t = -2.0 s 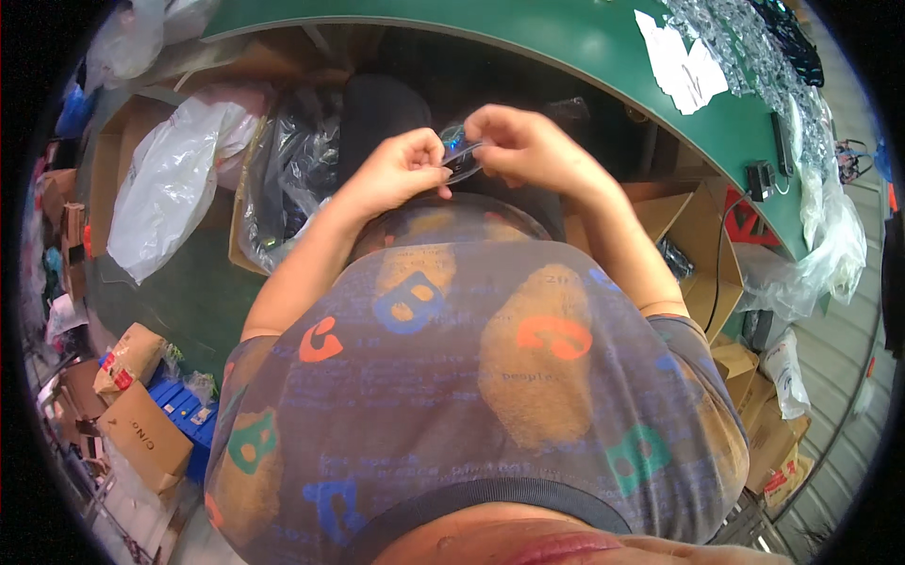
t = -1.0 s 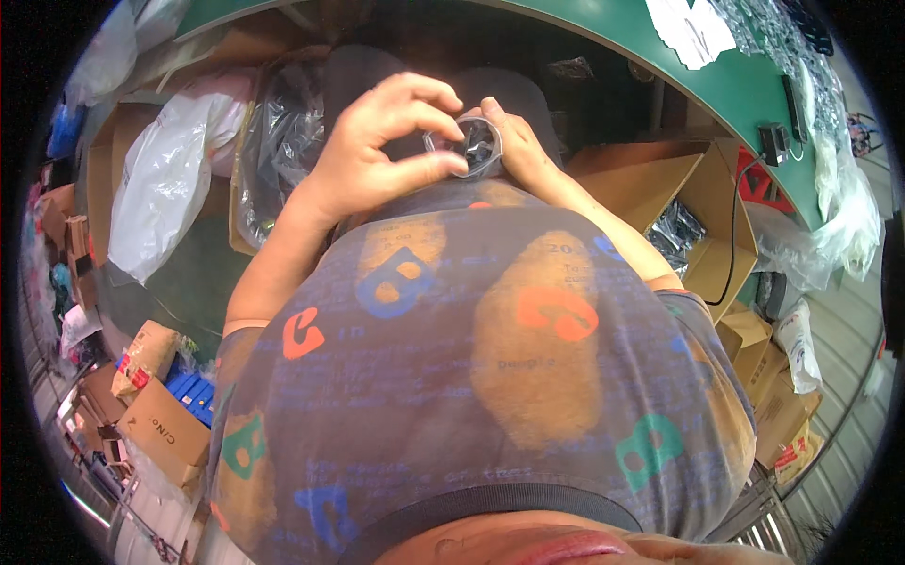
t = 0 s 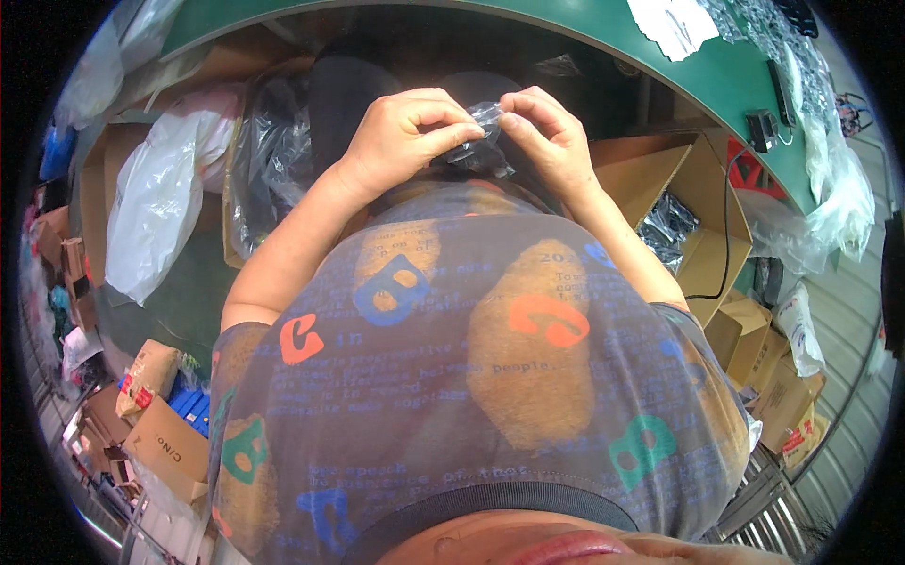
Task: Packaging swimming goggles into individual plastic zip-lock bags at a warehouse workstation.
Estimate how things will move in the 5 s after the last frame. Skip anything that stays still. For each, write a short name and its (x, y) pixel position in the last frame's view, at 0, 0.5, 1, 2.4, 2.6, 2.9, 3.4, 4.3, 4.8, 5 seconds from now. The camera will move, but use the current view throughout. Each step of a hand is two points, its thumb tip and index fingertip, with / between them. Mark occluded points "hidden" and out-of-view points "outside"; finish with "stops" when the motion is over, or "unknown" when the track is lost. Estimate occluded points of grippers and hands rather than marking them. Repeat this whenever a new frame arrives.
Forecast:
left hand: (468, 131)/(473, 130) (473, 128)/(476, 123) (455, 117)/(461, 117) (470, 136)/(452, 64) (472, 135)/(455, 59) (473, 134)/(455, 58) (476, 133)/(461, 57) (481, 134)/(468, 59) (488, 135)/(474, 58) (491, 136)/(476, 59)
right hand: (502, 121)/(499, 113) (503, 108)/(502, 104) (517, 101)/(505, 103) (518, 110)/(510, 106) (514, 109)/(508, 109) (517, 104)/(510, 104) (514, 110)/(509, 110) (508, 109)/(502, 109) stops

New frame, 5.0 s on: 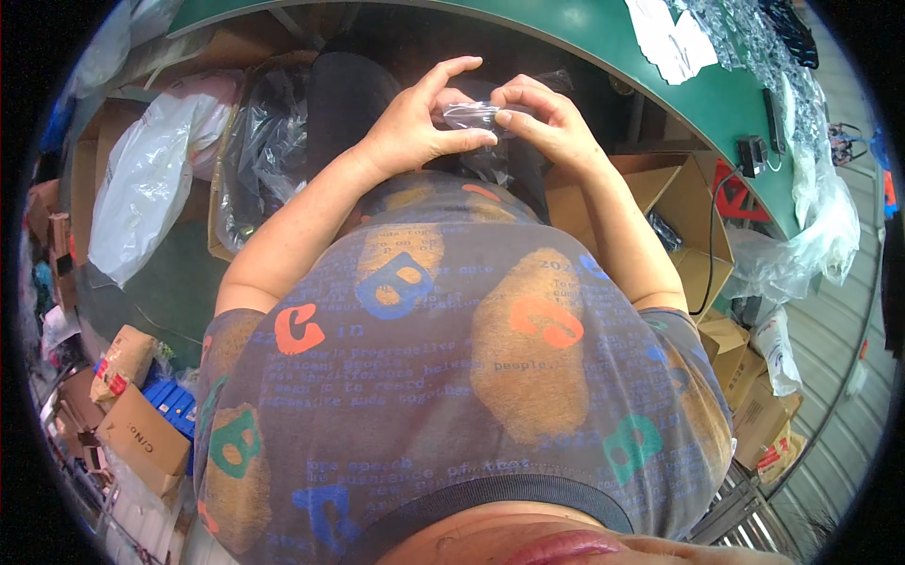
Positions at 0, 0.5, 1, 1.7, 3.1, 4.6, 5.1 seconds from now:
clear zip-lock bag containing goggles: (479, 145) (482, 147) (483, 149) (475, 147) (480, 155) (494, 160) (518, 180)
left hand: (488, 143)/(480, 67) (487, 144)/(478, 87) (489, 144)/(480, 80) (438, 126)/(442, 121) (459, 125)/(456, 123) (483, 137)/(478, 130) (470, 169)/(464, 159)
right hand: (501, 116)/(498, 117) (502, 118)/(499, 117) (494, 120)/(491, 113) (486, 123)/(483, 119) (482, 127)/(480, 117) (510, 141)/(515, 135) (548, 165)/(564, 162)

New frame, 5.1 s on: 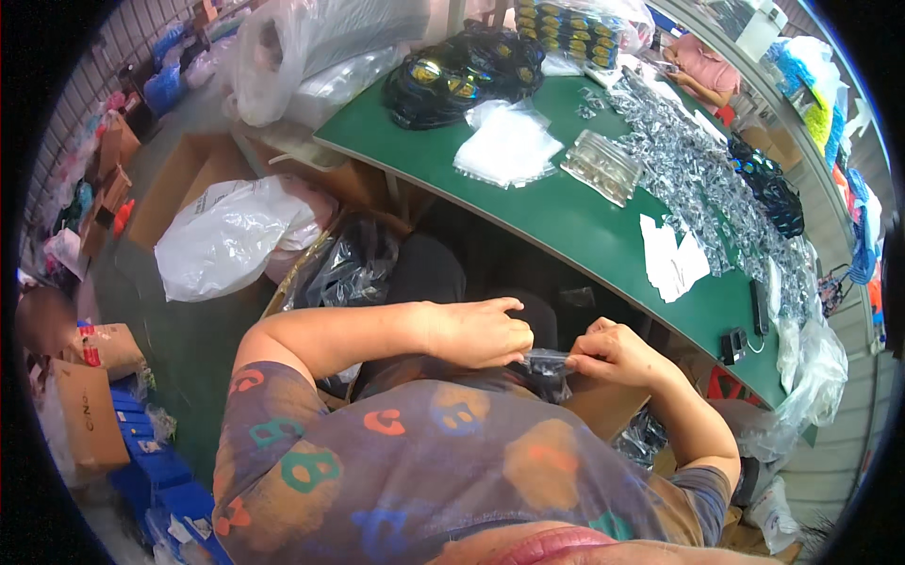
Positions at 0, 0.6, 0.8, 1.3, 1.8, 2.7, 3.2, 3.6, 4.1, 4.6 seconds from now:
clear zip-lock bag containing goggles: (547, 374) (732, 439) (677, 489) hidden hidden hidden hidden hidden hidden hidden
black swimming goggles with mirrored lenses: hidden hidden hidden (535, 38) (535, 133) (509, 223) (508, 214) (512, 201) (537, 178) (536, 182)
clear plastic goggle tray: hidden hidden hidden hidden hidden (602, 167) (601, 169) (603, 168) (541, 190) (539, 186)
left hand: (516, 361)/(513, 354) (520, 110)/(521, 106) (517, 57)/(529, 54) (517, 24)/(528, 21) (499, 114)/(527, 98) (514, 217)/(527, 227) (515, 210)/(529, 219) (519, 197)/(532, 204) (530, 164)/(548, 176) (546, 197)/(547, 179)
right hand: (569, 365)/(580, 365) (763, 450)/(753, 467) (715, 483)/(708, 498) (724, 351)/(731, 344) (547, 214)/(529, 210) (616, 185)/(622, 181) (622, 186)/(620, 178) (635, 182)/(633, 171) (555, 198)/(570, 159) (549, 211)/(570, 177)

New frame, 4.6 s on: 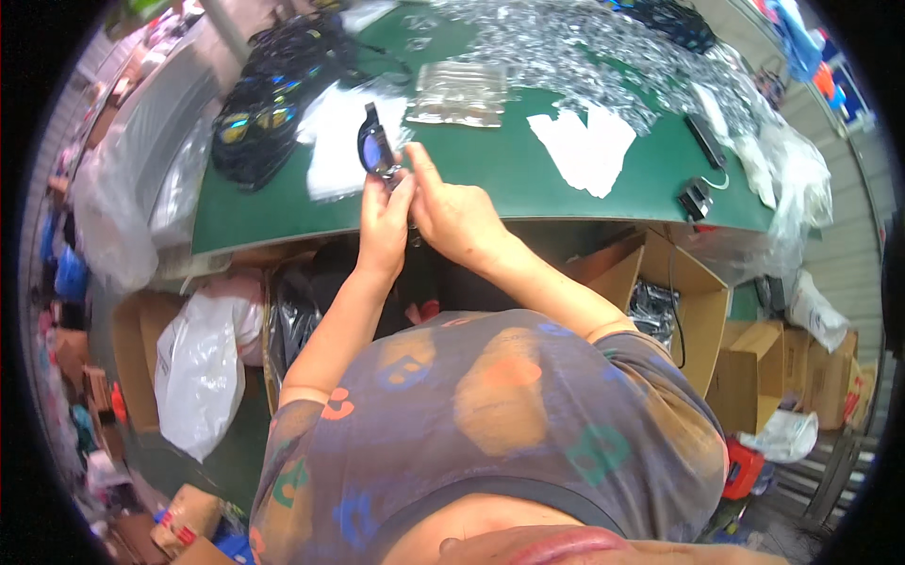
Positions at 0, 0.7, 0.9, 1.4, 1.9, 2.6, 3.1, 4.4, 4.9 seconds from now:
black swimming goggles with mirrored lenses: (387, 172) (433, 214) (432, 213) (467, 220) (458, 222) (461, 226) (456, 218) (443, 208) (447, 206)
clear plastic goggle tray: (394, 172) (432, 214) (433, 215) (466, 226) (459, 223) (461, 228) hidden hidden hidden
small clear accessory packet: hidden (577, 93) (573, 92) (459, 210) (463, 219) (466, 236) hidden hidden hidden
white paper insert: hidden hidden hidden hidden (601, 167) (624, 145) (452, 212) (436, 201) (440, 210)
left hand: (408, 178)/(400, 156) (435, 209)/(455, 200) (435, 205)/(452, 196) (459, 210)/(483, 207) (461, 234)/(475, 206) (463, 231)/(478, 210) (434, 203)/(469, 200) (445, 243)/(456, 203) (444, 220)/(460, 210)
right hand: (417, 195)/(417, 146) (573, 103)/(572, 93) (573, 94)/(573, 89) (471, 222)/(463, 207) (607, 167)/(614, 162) (630, 147)/(635, 146) (471, 270)/(471, 255) (447, 146)/(451, 117) (425, 154)/(442, 141)

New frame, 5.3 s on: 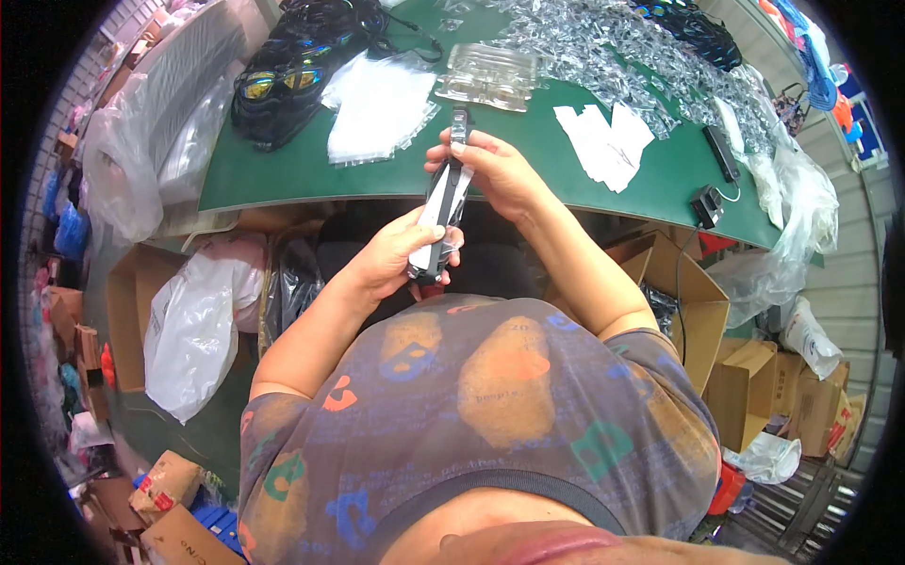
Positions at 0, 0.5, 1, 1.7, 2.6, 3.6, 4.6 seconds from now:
black swimming goggles with mirrored lenses: (444, 209) (444, 216) (437, 237) (428, 269) (434, 240) (454, 237) (508, 208)
white paper insert: (443, 209) (445, 225) (440, 237) (426, 282) (437, 222) (459, 222) hidden
clear zip-lock bag: hidden hidden hidden hidden hidden (366, 123) (452, 229)
left hand: (444, 227)/(455, 219) (459, 232)/(462, 232) (452, 247)/(467, 236) (432, 268)/(449, 259) (437, 231)/(441, 224) (358, 153)/(347, 120) (424, 210)/(433, 187)
right hand: (457, 148)/(440, 139) (433, 170)/(422, 156) (451, 202)/(431, 185) (471, 240)/(431, 221) (442, 262)/(435, 261) (458, 260)/(460, 259) (510, 219)/(486, 213)

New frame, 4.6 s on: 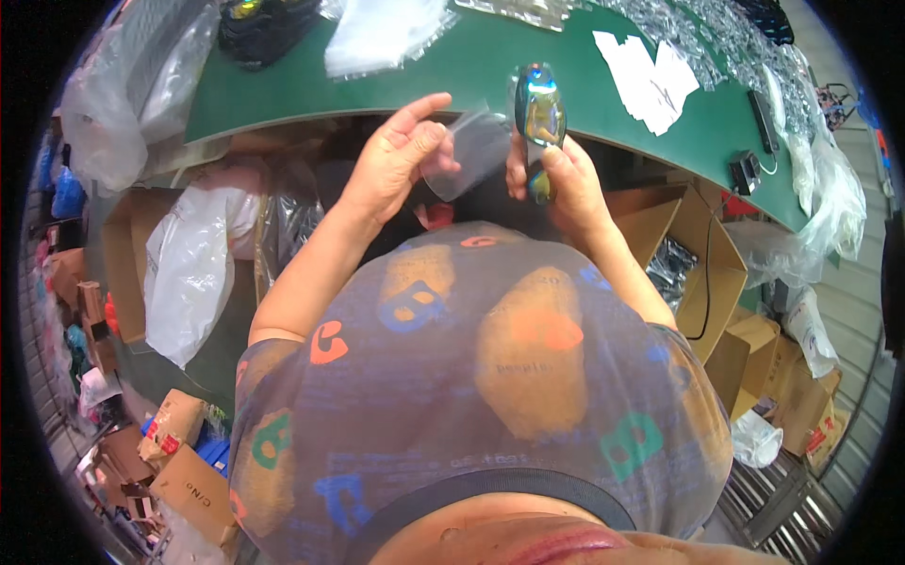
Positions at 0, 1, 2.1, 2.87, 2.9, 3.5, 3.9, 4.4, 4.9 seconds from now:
black swimming goggles with mirrored lenses: (539, 134) (518, 133) (497, 143) (468, 169) (463, 175) (461, 189) (482, 182) (460, 166) (457, 182)
white paper insert: hidden hidden hidden (476, 153) (473, 164) (464, 182) hidden hidden hidden
clear zip-lock bag: (468, 153) (464, 190) (471, 182) (439, 174) (438, 175) (446, 168) (426, 139) (415, 144) (420, 156)
left hand: (437, 129)/(449, 104) (452, 172)/(453, 165) (461, 168)/(468, 165) (425, 157)/(432, 138) (426, 158)/(433, 137) (444, 174)/(439, 172) (445, 180)/(441, 178) (461, 190)/(456, 185) (430, 153)/(446, 155)
right hand: (540, 147)/(511, 137) (492, 174)/(498, 154) (487, 180)/(494, 154) (469, 204)/(476, 172) (468, 212)/(474, 175) (469, 207)/(484, 191) (489, 156)/(467, 185) (467, 175)/(468, 163) (467, 204)/(456, 188)

